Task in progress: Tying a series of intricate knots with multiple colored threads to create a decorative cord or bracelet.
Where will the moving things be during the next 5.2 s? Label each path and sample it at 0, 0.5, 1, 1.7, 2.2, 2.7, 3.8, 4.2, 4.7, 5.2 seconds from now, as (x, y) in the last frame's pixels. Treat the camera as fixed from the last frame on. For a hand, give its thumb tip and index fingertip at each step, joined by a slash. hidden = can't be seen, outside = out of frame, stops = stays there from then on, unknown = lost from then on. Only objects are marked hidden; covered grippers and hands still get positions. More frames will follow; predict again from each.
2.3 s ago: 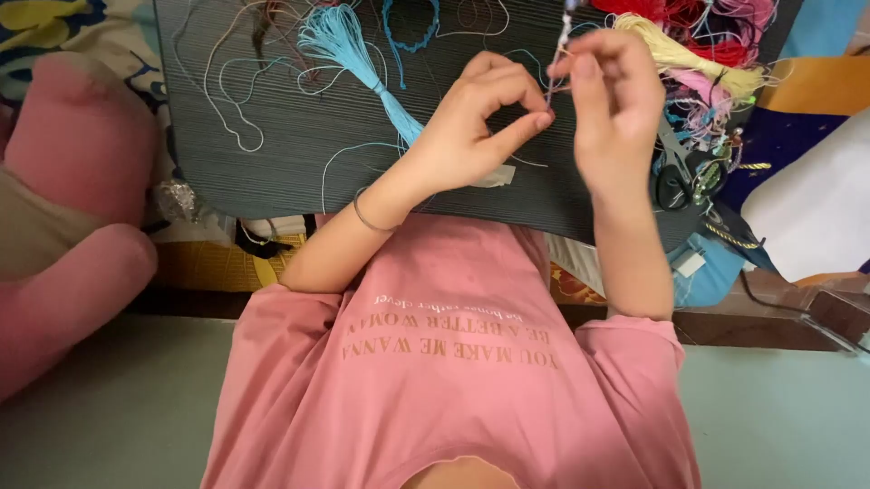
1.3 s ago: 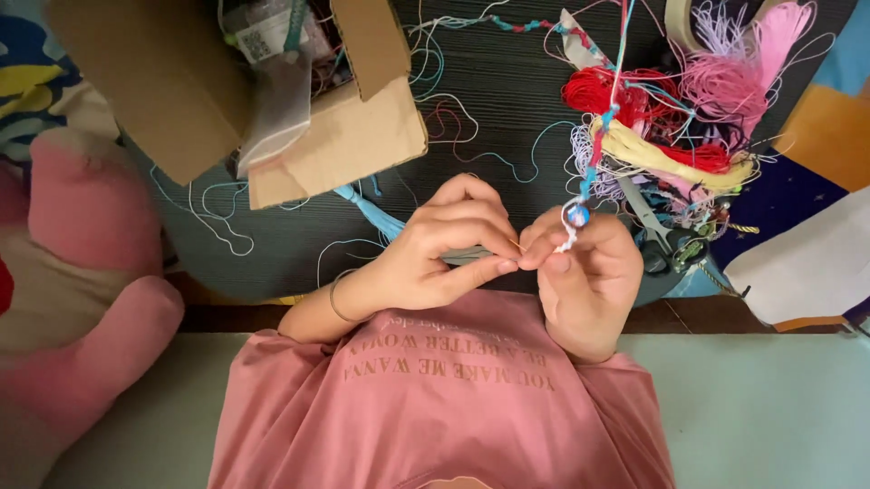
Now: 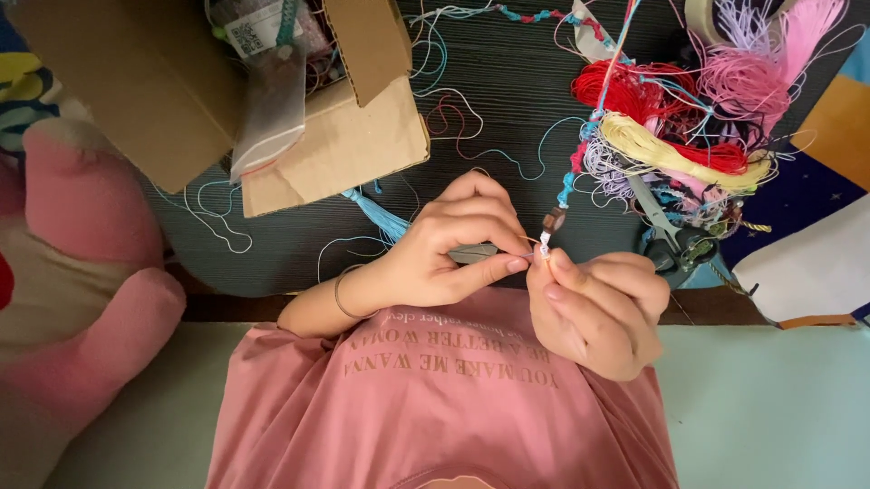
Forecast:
multicolored knotted cord with bead: (545, 240) (538, 215) (544, 212) (529, 189) (525, 175) (520, 184) (525, 199) (525, 187) (537, 200) (527, 197)
left hand: (525, 260)/(528, 261) (520, 285)/(518, 289) (514, 288)/(514, 290) (482, 257)/(485, 255) (488, 257)/(479, 258) (486, 256)/(483, 258) (470, 241)/(466, 243) (479, 218)/(487, 191) (520, 221)/(532, 201) (510, 216)/(518, 212)
right hand: (543, 246)/(553, 289) (521, 232)/(550, 229) (542, 228)/(540, 233) (516, 232)/(506, 235) (553, 343)/(546, 342) (497, 244)/(495, 238) (609, 195)/(594, 190) (581, 264)/(573, 234) (559, 283)/(552, 244) (545, 222)/(537, 214)

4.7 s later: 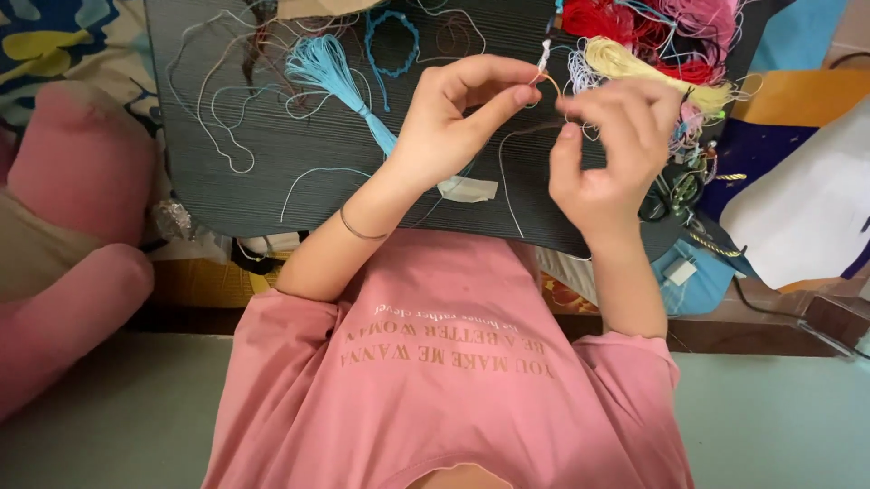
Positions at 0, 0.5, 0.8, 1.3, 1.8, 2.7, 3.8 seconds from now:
multicolored knotted cord with bead: (545, 54) (535, 60) (528, 56) (542, 61) (527, 61) (526, 51) (529, 65)
left hand: (529, 94)/(538, 78) (518, 97)/(525, 94) (515, 93)/(517, 94) (513, 113)/(507, 121) (505, 99)/(506, 110) (500, 121)/(501, 131) (489, 129)/(487, 134)
right hand: (571, 119)/(559, 109) (554, 67)/(546, 68) (539, 70)/(538, 69) (549, 92)/(538, 109) (517, 101)/(519, 107) (496, 247)/(502, 242) (559, 66)/(554, 70)

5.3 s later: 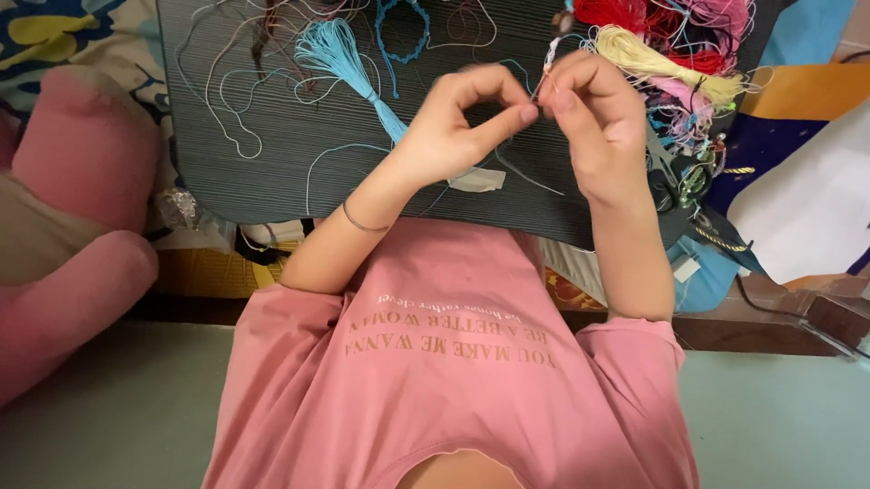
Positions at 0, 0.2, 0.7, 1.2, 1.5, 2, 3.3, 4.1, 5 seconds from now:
multicolored knotted cord with bead: (552, 52) (537, 40) (531, 41) (541, 55) (543, 52) (528, 33) (540, 40) stops
left hand: (536, 110)/(522, 120) (517, 86)/(507, 94) (501, 74)/(492, 98) (510, 107)/(501, 111) (510, 107)/(504, 114) (500, 109)/(491, 116) (503, 108)/(520, 85) (538, 82)/(541, 71) (528, 76)/(533, 83)
right hand: (555, 90)/(558, 106) (533, 86)/(513, 80) (517, 90)/(509, 88) (567, 143)/(557, 162) (538, 217)/(546, 211) (537, 173)/(528, 181) (577, 60)/(574, 56) (553, 106)/(557, 98) (570, 37)/(568, 34)

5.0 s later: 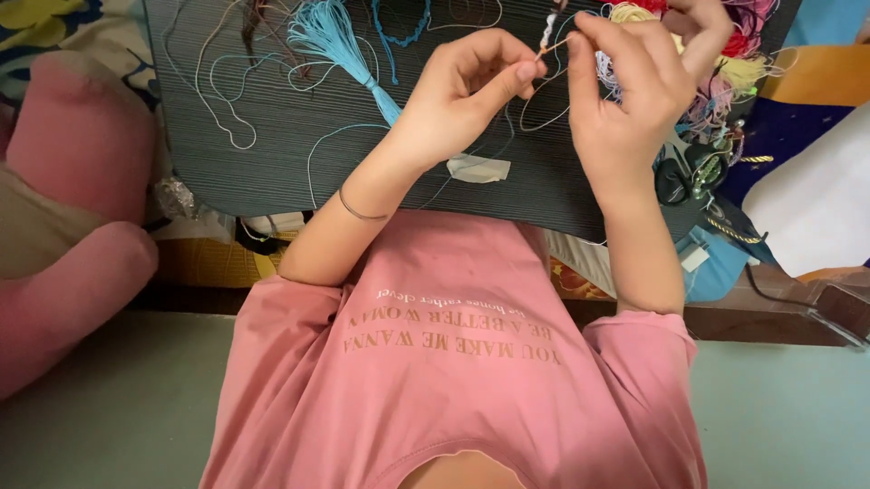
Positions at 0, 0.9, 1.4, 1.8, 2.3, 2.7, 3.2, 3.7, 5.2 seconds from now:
multicolored knotted cord with bead: (548, 30) (546, 28) (547, 24) (546, 27) (550, 28) (555, 34) (563, 40) (571, 40) (561, 38)
left hand: (534, 66)/(538, 73) (514, 64)/(506, 86) (508, 78)/(503, 88) (517, 104)/(516, 115) (518, 104)/(523, 107) (515, 93)/(508, 107) (516, 96)/(509, 104) (548, 125)/(539, 129) (515, 95)/(513, 109)
right hand: (579, 24)/(577, 20) (536, 82)/(525, 70) (575, 189)/(573, 196) (570, 131)/(559, 144) (538, 67)/(542, 84) (586, 42)/(587, 49) (601, 71)/(600, 71) (578, 82)/(573, 114) (574, 199)/(570, 201)

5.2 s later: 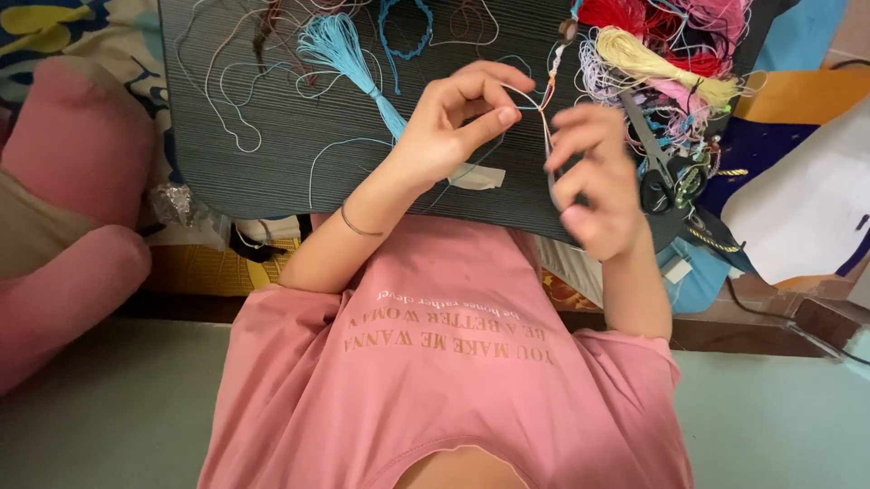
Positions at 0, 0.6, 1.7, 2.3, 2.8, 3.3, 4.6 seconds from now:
multicolored knotted cord with bead: (557, 58) (543, 43) (553, 53) (551, 56) (560, 43) (548, 49) (546, 43)
left hand: (514, 109)/(512, 122) (515, 128)/(515, 138) (501, 111)/(494, 124) (501, 115)/(496, 127) (553, 87)/(559, 75) (539, 92)/(538, 106) (515, 83)/(520, 104)
right hand: (569, 204)/(565, 209) (542, 263)/(518, 223) (585, 60)/(577, 64) (591, 75)/(583, 72) (581, 81)/(574, 83) (569, 81)/(566, 86) (525, 193)/(533, 197)

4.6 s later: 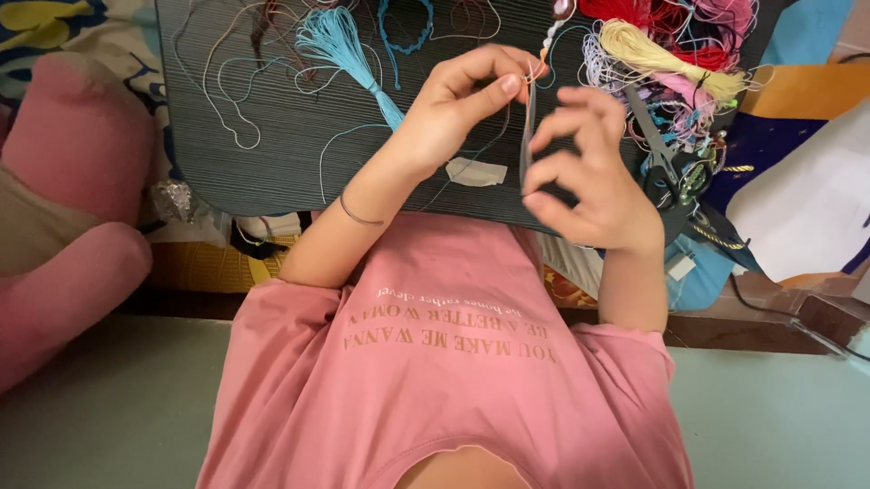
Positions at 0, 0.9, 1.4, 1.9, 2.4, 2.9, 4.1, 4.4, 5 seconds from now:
multicolored knotted cord with bead: (549, 37) (545, 40) (549, 52) (544, 36) (535, 4) outside outside outside (531, 19)
left hand: (517, 78)/(522, 100) (521, 99)/(533, 120) (509, 96)/(510, 113) (520, 96)/(541, 67) (511, 44)/(530, 44) (516, 27)/(527, 23) (515, 25)/(513, 24) (514, 29)/(512, 28) (519, 64)/(513, 65)
right hand: (527, 190)/(535, 194) (556, 59)/(554, 66) (624, 45)/(611, 53) (631, 51)/(619, 67) (530, 27)/(523, 35) (534, 16)/(528, 14) (521, 29)/(519, 20) (521, 32)/(516, 25) (533, 45)/(533, 61)

